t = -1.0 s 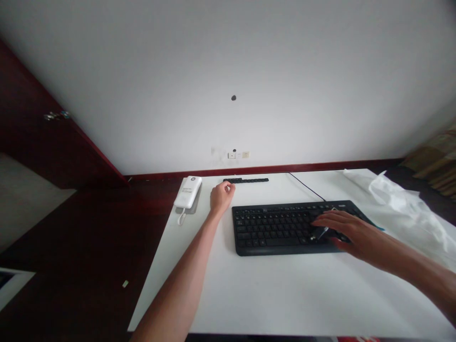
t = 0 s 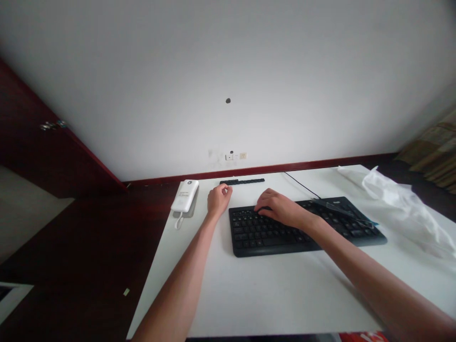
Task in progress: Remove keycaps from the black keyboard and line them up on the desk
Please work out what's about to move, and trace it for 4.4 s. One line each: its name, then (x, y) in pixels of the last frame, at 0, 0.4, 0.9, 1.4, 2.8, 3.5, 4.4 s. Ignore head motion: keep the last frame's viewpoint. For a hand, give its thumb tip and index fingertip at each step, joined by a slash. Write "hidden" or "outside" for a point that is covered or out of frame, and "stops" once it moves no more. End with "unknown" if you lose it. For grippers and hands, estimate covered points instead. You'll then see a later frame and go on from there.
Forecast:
black keycap: hidden (267, 197) (274, 192) (272, 194) (271, 194) (272, 193) (243, 177)
left hand: (231, 187)/(230, 193) (230, 187)/(230, 193) (229, 186)/(229, 192) (230, 187)/(229, 192) (239, 188)/(237, 195) stops
right hand: (258, 212)/(255, 214) (268, 196)/(263, 196) (276, 188)/(273, 188) (275, 192)/(272, 193) (276, 196)/(271, 194) (277, 196)/(271, 195) (244, 176)/(241, 175)

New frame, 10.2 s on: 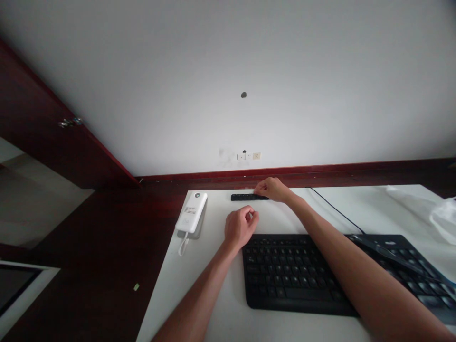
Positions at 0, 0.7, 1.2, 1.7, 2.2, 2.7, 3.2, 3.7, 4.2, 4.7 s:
black keycap: hidden hidden hidden hidden (282, 225) (260, 187) (262, 191) (261, 191) (260, 194) (259, 194)
right hand: (256, 191)/(255, 194) (256, 191)/(256, 194) (269, 201)/(266, 204) (292, 244)/(282, 238) (285, 225)/(277, 224) (263, 188)/(259, 186) (263, 193)/(259, 190) (263, 189)/(263, 192) stops

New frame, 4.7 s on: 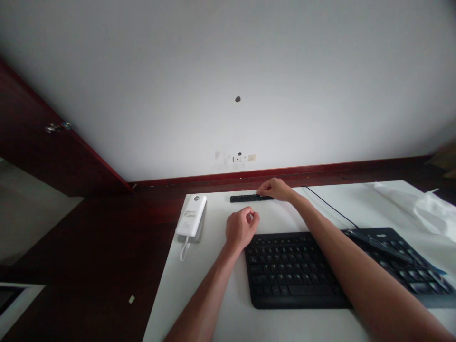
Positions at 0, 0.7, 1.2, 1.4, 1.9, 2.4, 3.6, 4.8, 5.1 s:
right hand: (259, 193)/(259, 194) (261, 201)/(255, 190) (261, 204)/(254, 193) (260, 203)/(254, 193) (260, 202)/(254, 192) (281, 224)/(273, 217) (264, 188)/(261, 186) (264, 192)/(263, 193) (263, 192)/(263, 194)

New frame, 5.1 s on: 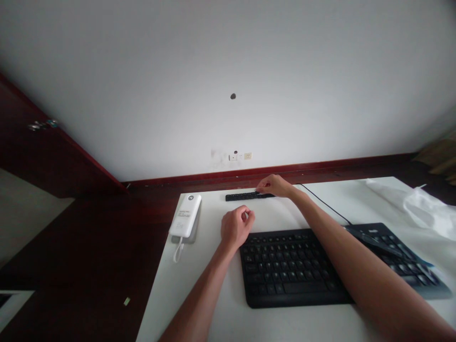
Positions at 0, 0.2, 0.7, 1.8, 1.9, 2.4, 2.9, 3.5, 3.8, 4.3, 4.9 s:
black keycap: hidden hidden hidden hidden (277, 200) (259, 186) (261, 190) stops
right hand: (258, 190)/(258, 192) (257, 190)/(258, 192) (259, 189)/(257, 191) (287, 222)/(284, 222) (277, 203)/(275, 202) (259, 187)/(256, 185) (262, 192)/(259, 190) stops

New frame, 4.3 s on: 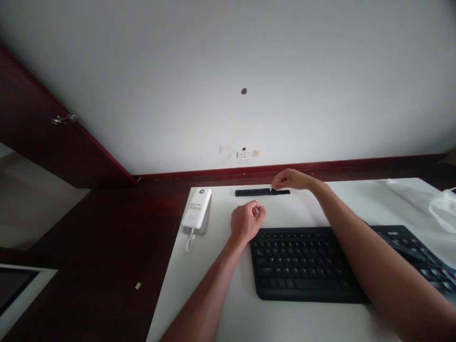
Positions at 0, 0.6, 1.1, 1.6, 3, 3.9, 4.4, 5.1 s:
right hand: (274, 188)/(274, 189) (274, 187)/(273, 188) (274, 186)/(273, 187) (273, 188)/(273, 189) (272, 197)/(267, 188) (276, 197)/(268, 188) (280, 197)/(270, 189) (291, 197)/(277, 187)

